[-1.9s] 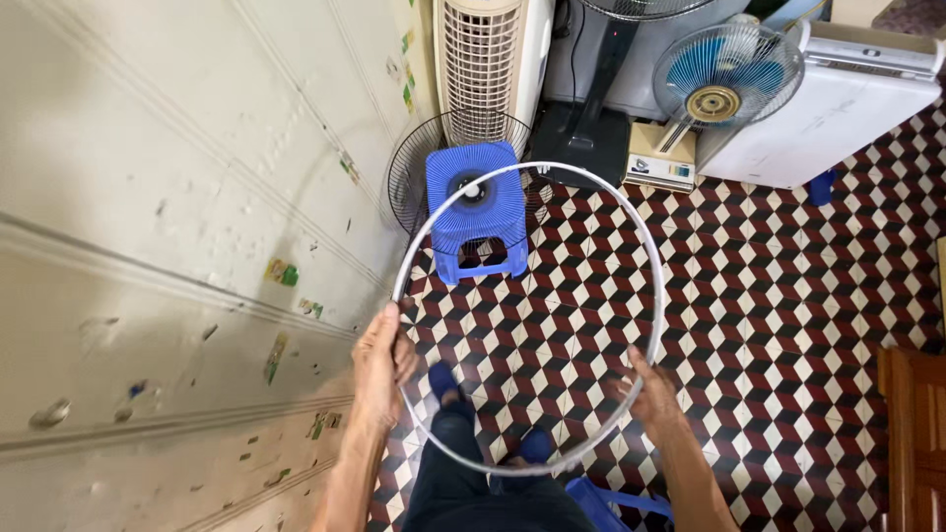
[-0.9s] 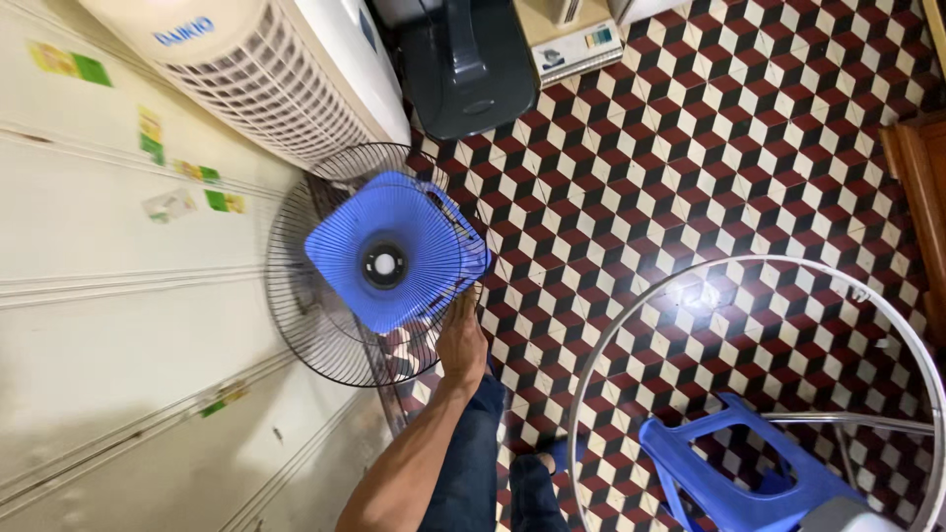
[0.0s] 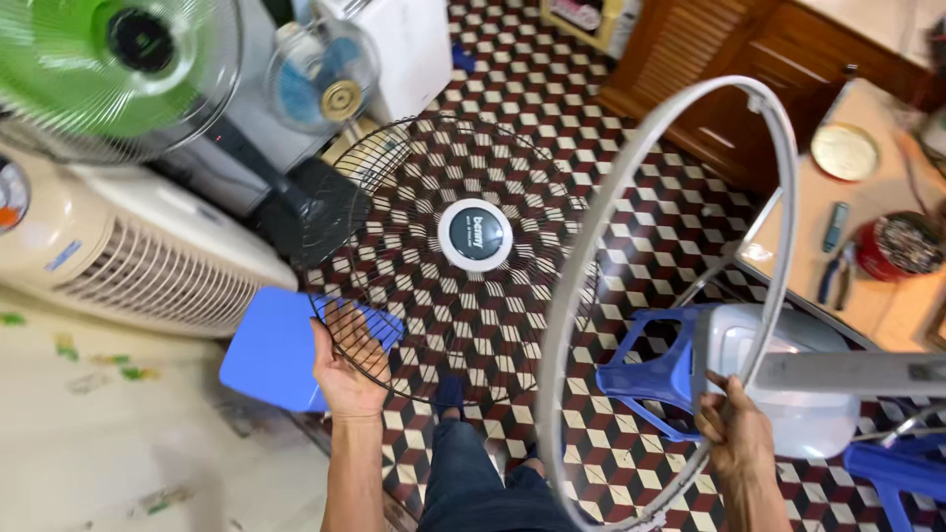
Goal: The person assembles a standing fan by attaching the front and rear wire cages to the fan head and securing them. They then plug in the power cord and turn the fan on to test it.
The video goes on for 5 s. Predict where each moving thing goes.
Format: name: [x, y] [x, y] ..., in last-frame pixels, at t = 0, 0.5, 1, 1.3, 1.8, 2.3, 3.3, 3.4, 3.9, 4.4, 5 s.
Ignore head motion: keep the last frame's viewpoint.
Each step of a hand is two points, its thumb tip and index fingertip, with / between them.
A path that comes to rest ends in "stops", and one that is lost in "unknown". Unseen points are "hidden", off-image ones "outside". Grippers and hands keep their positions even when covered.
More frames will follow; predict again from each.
white plastic fan cage ring: [668, 307] [608, 250] [781, 475] outside outside outside outside outside outside outside outside
black wire front fan cage: [458, 251] [628, 246] [814, 485] outside outside outside outside outside outside outside outside
left hand: [311, 324]/[332, 309] [446, 266]/[481, 260] [725, 323]/[712, 345] outside outside outside outside outside outside outside outside
right hand: [736, 381]/[708, 376] [824, 407]/[790, 404] outside outside outside outside outside outside outside outside outside

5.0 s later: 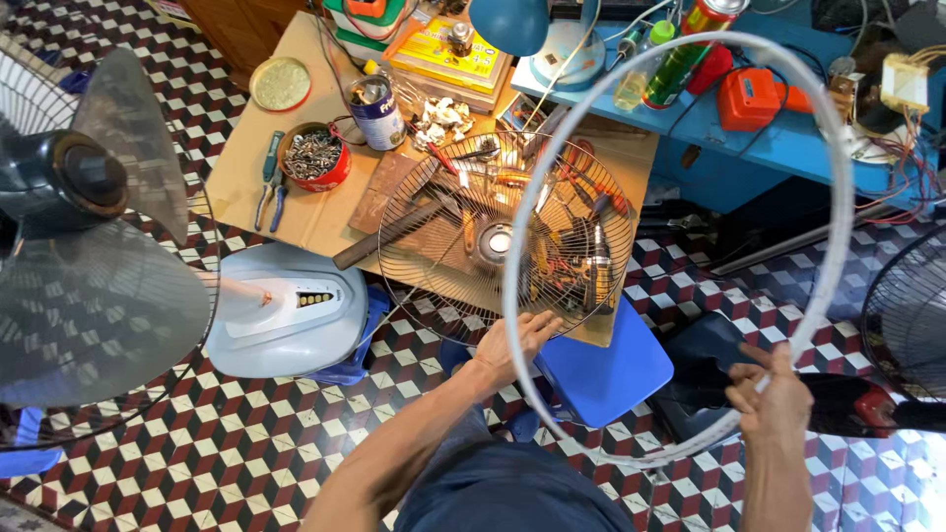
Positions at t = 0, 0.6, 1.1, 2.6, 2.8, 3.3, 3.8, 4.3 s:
white plastic fan cage ring: [677, 248] [520, 272] [505, 286] [416, 260] [387, 275] [471, 310] [491, 271] [491, 230]
left hand: [532, 341]/[556, 316] [518, 331]/[535, 302] [467, 353]/[468, 306] [535, 316]/[549, 326] [541, 337]/[554, 353] [354, 343]/[399, 330] [363, 299]/[372, 294] [366, 244]/[382, 252]
right hand: [791, 346]/[746, 350] [665, 302]/[636, 317] [648, 297]/[624, 313] [542, 287]/[531, 285] [586, 289]/[570, 286] [639, 284]/[614, 306] [627, 271]/[609, 279] [616, 226]/[605, 236]

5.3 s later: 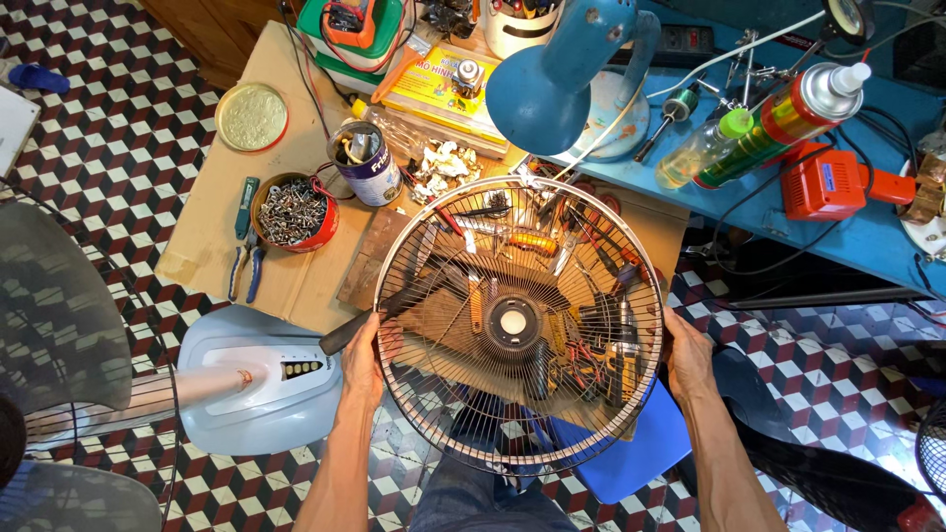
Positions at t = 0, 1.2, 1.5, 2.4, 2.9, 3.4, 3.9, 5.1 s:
left hand: [372, 317]/[384, 315] [375, 316]/[388, 325] [374, 319]/[387, 328] [374, 325]/[386, 331] [378, 321]/[391, 330] [377, 324]/[388, 331] [379, 323]/[390, 331] [502, 175]/[496, 188]
right hand: [669, 310]/[654, 306] [670, 299]/[655, 302] [671, 298]/[659, 297] [670, 292]/[660, 292] [672, 289]/[665, 290] [672, 287]/[664, 289] [673, 286]/[664, 288] [672, 272]/[666, 276]

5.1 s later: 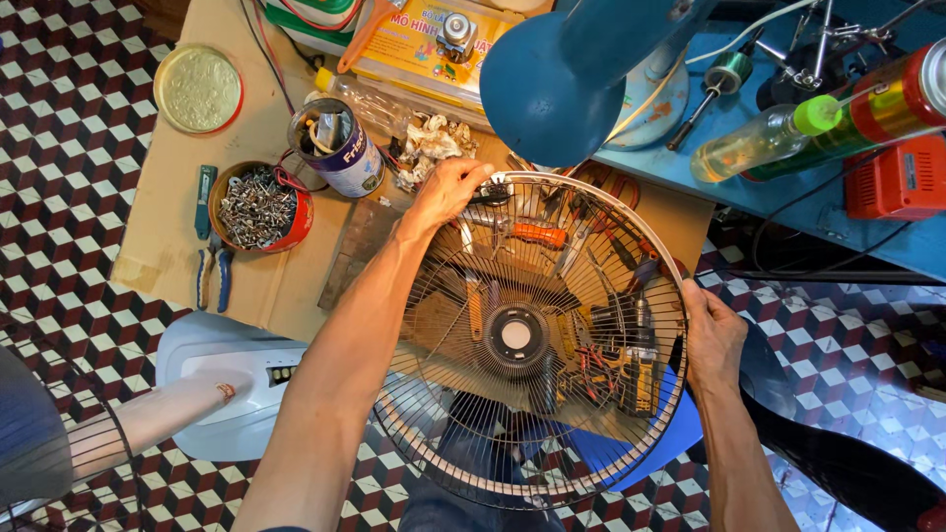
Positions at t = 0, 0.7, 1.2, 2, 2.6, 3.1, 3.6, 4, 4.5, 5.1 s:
black wire front fan cage: [522, 337] [522, 339] [522, 339] [526, 340] [524, 341] [523, 343] [523, 341] [522, 342] [519, 331] [528, 318]
left hand: [489, 167]/[483, 179] [481, 189]/[488, 175] [481, 190]/[484, 178] [486, 189]/[491, 180] [487, 183]/[490, 178] [493, 183]/[494, 178] [493, 191]/[498, 181] [494, 191]/[494, 182] [499, 181]/[498, 171] [508, 168]/[508, 162]
right hand: [689, 286]/[680, 285] [690, 281]/[684, 282] [690, 275]/[682, 281] [695, 278]/[685, 285] [693, 281]/[681, 289] [694, 282]/[680, 297] [692, 284]/[682, 290] [690, 298]/[678, 311] [686, 341]/[680, 330] [651, 411]/[651, 402]

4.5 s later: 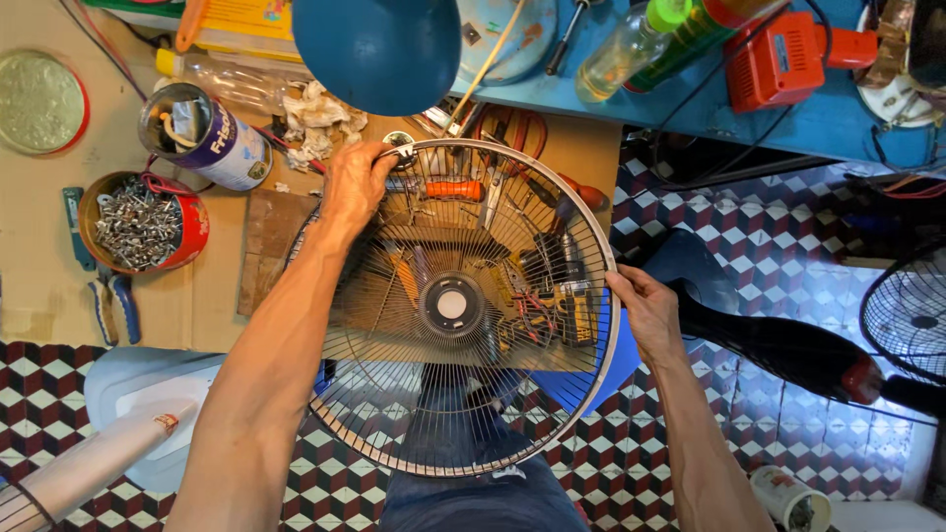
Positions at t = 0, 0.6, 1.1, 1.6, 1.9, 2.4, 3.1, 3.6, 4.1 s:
white plastic fan cage ring: [451, 306] [455, 285] [460, 286] [466, 292] [479, 313] [482, 305] [481, 314] [472, 313] [471, 306]
black wire front fan cage: [451, 306] [457, 291] [460, 293] [466, 296] [477, 314] [473, 309] [471, 314] [464, 312] [464, 308]
left hand: [392, 157]/[390, 147] [397, 141]/[396, 135] [391, 144]/[385, 140] [394, 149]/[386, 143] [406, 173]/[370, 179] [307, 292]/[314, 289] [320, 298]/[313, 284] [297, 337]/[304, 324] [332, 374]/[325, 359]
right hand: [613, 276]/[608, 266] [596, 351]/[596, 342] [588, 372]/[586, 358] [602, 377]/[605, 371] [611, 387]/[612, 389] [606, 375]/[604, 382] [611, 364]/[609, 366] [614, 317]/[617, 317] [595, 259]/[606, 250]

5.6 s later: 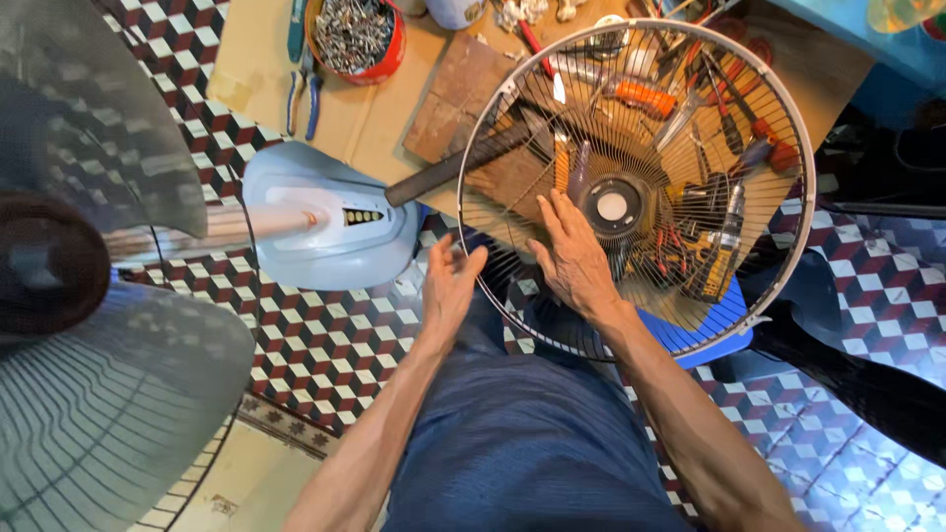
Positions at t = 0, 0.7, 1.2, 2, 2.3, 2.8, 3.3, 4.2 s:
white plastic fan cage ring: [636, 191] [632, 183] [603, 187] [617, 165] [612, 165] [580, 173] [610, 199] [633, 167]
black wire front fan cage: [624, 198] [622, 194] [597, 192] [604, 176] [600, 176] [573, 182] [603, 202] [618, 179]
left hand: [484, 256]/[463, 242] [525, 305]/[522, 314] [489, 290]/[467, 283] [522, 311]/[524, 311] [525, 314]/[525, 314] [503, 307]/[492, 292] [484, 282]/[480, 268] [503, 299]/[502, 301]
right hand: [532, 247]/[545, 197] [514, 280]/[520, 235] [514, 271]/[525, 221] [509, 277]/[514, 230] [507, 277]/[512, 231] [731, 202]/[765, 188] [733, 276]/[719, 273] [500, 265]/[501, 225]

